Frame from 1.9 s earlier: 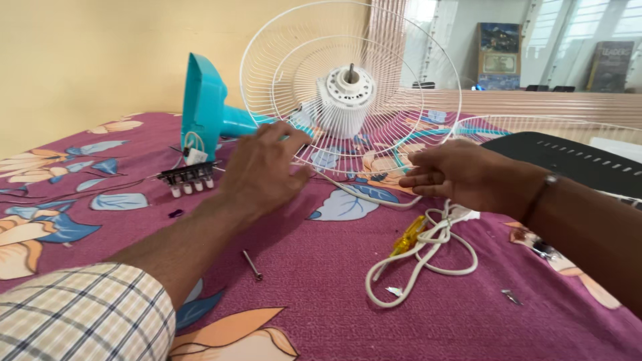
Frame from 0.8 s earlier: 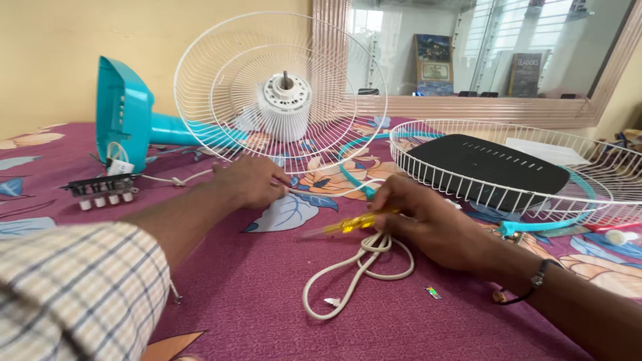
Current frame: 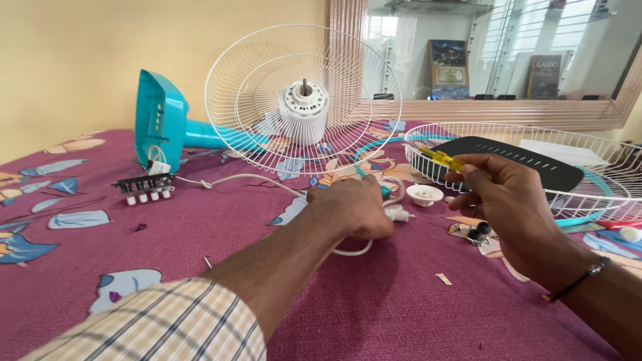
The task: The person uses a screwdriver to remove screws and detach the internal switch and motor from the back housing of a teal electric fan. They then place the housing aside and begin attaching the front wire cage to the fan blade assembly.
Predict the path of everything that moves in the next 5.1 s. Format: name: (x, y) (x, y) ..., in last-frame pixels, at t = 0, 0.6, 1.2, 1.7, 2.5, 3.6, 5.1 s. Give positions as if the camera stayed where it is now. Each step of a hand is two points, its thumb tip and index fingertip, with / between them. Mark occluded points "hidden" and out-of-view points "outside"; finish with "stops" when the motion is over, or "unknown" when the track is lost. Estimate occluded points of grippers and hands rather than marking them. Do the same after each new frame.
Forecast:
yellow screwdriver: (439, 157) (394, 143) (329, 178) (388, 191) (449, 203) (425, 213) (425, 213)
white power cord with plug: (369, 226) (157, 173) (71, 207) (103, 221) (97, 218) stops
long metal screw: (209, 263) (209, 263) (209, 263) (209, 263) (209, 263) (333, 228) (528, 239)
left hand: (387, 234)/(361, 190) (240, 175)/(257, 135) (87, 218)/(89, 187) (158, 174)/(165, 176) (303, 231)/(302, 215) (341, 218)/(341, 198) (405, 188)/(405, 183)
right hand: (469, 169)/(457, 165) (419, 149)/(403, 150) (339, 176)/(331, 178) (392, 193)/(394, 188) (456, 209)/(463, 210) (443, 215)/(447, 202) (572, 151)/(581, 142)

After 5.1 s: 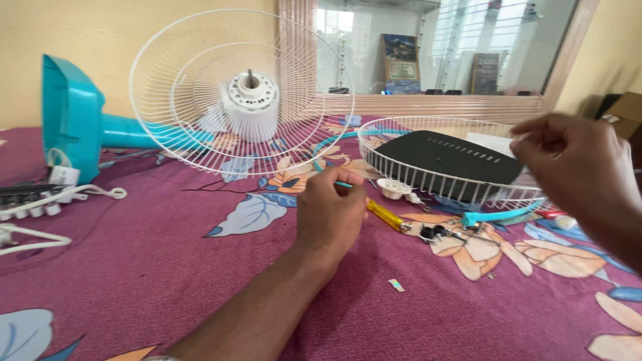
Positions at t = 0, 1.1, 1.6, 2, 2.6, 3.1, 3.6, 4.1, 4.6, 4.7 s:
black plastic base plate: (446, 160) (498, 119) (365, 125) (233, 140) outside outside outside stops
left hand: (360, 190)/(360, 185) (350, 187)/(348, 175) (278, 111)/(299, 135) (176, 142)/(192, 135) outside outside outside (224, 107)/(220, 110) (322, 161)/(324, 173) (325, 173)/(327, 182)
right hand: (520, 149)/(527, 140) (558, 128)/(544, 138) (450, 132)/(430, 139) (342, 169)/(331, 172) (176, 182)/(181, 192) (144, 219)/(146, 224) (197, 202)/(198, 210) (367, 169)/(360, 168) (465, 181)/(453, 194) (477, 186)/(463, 202)

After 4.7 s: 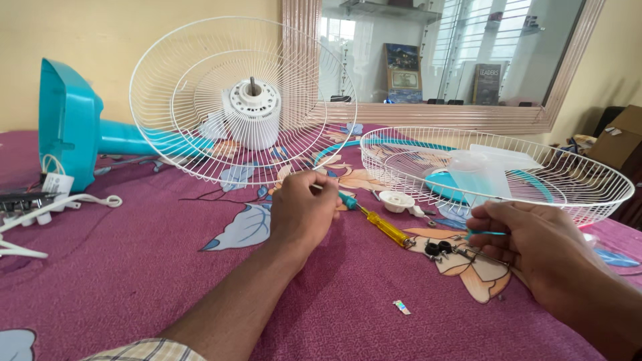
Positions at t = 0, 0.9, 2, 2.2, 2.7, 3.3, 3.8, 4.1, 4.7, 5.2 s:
white wire front fan cage: (490, 178) (482, 180) (501, 148) (466, 138) (268, 213) (240, 235) (257, 231) stops
translucent fan blade: (481, 167) (476, 167) (484, 127) (451, 111) (289, 169) (259, 189) (290, 156) (330, 155) (472, 144) (456, 174)
round teal cap: (453, 186) (451, 186) (453, 158) (425, 155) (282, 268) (242, 303) (243, 311) stops
left hand: (334, 187)/(335, 196) (335, 195)/(336, 198) (301, 153)/(302, 140) (252, 84)/(253, 69) (246, 171)/(238, 121) (233, 196)/(230, 168) (256, 160)/(274, 128) (299, 162)/(310, 131) (318, 172)/(307, 140) (355, 217)/(341, 185)
right hand: (492, 201)/(477, 217) (520, 192)/(515, 217) (539, 192)/(518, 203) (534, 180)/(508, 195) (445, 219)/(420, 251) (413, 240)/(408, 286) (441, 187)/(449, 203) (413, 194)/(399, 220) (504, 158)/(493, 172) (472, 179)/(467, 188)

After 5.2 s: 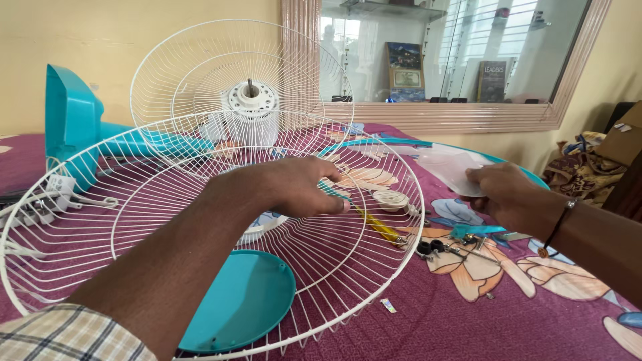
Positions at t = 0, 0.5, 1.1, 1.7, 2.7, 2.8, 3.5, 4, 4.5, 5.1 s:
white wire front fan cage: (246, 221) (246, 221) (238, 220) (242, 226) (297, 155) (300, 148) (249, 187) (251, 196) (253, 199) (255, 233)
translucent fan blade: (451, 167) (431, 184) (414, 180) stops
round teal cap: (233, 301) (233, 301) (239, 302) (227, 216) (40, 161) (103, 192) (235, 259) (240, 253) (241, 260) (241, 260)
left hand: (346, 210)/(334, 179) (322, 217)/(311, 187) (238, 297)/(210, 259) (231, 186)/(216, 172) (1, 157)/outside (94, 175)/(92, 172) (242, 217)/(254, 213) (229, 204)/(245, 204) (43, 137)/(77, 138) (267, 182)/(273, 169)
right hand: (467, 173)/(463, 182) (449, 189)/(450, 186) (394, 192)/(412, 186) (413, 200)/(396, 210) (480, 174)/(473, 177) (478, 171)/(472, 177) (459, 179)/(433, 185) (456, 185)/(434, 194) (459, 186)/(433, 197) (453, 192)/(432, 202)

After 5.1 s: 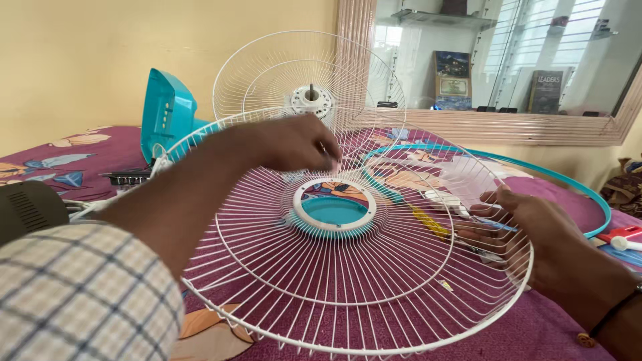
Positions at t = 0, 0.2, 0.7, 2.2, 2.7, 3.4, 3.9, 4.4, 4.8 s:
white wire front fan cage: (334, 205) (334, 212) (332, 217) (326, 221) (325, 222) (327, 219) (326, 226) (327, 223) (321, 220)
left hand: (331, 170)/(334, 160) (327, 223)/(336, 217) (330, 242)/(336, 236) (315, 248)/(327, 241) (311, 247)/(322, 240) (315, 247)/(328, 232) (311, 248)/(332, 239) (302, 242)/(341, 232) (295, 239)/(336, 230)
right hand: (504, 191)/(480, 201) (501, 192)/(478, 202) (485, 197)/(469, 211) (481, 189)/(465, 197) (484, 194)/(467, 194) (483, 201)/(478, 196) (490, 207)/(480, 192) (489, 205)/(480, 188) (475, 200)/(468, 184)

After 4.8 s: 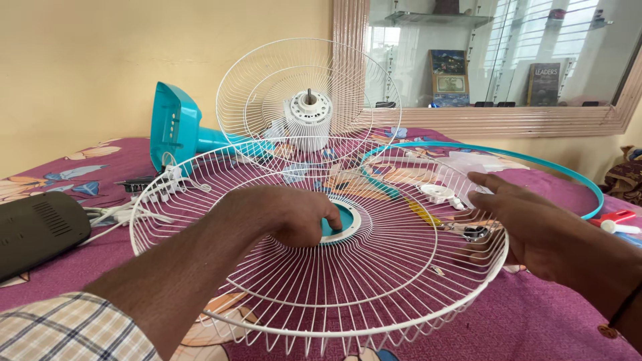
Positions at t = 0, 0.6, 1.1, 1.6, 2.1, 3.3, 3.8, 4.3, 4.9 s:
tiny metal screw: hidden hidden hidden hidden hidden (351, 194) (324, 223) (326, 234) (323, 230)
left hand: (297, 239)/(337, 229) (351, 211)/(346, 185) (467, 207)/(450, 175) (425, 215)/(416, 188) (403, 225)/(391, 199) (301, 256)/(291, 193) (307, 270)/(293, 214) (304, 262)/(304, 240) (315, 265)/(306, 243)
right hand: (473, 194)/(465, 179) (525, 190)/(521, 198) (516, 234)/(519, 238) (487, 240)/(487, 225) (497, 237)/(487, 225) (352, 190)/(355, 195) (329, 221)/(327, 223) (330, 230)/(323, 231) (329, 225)/(333, 230)

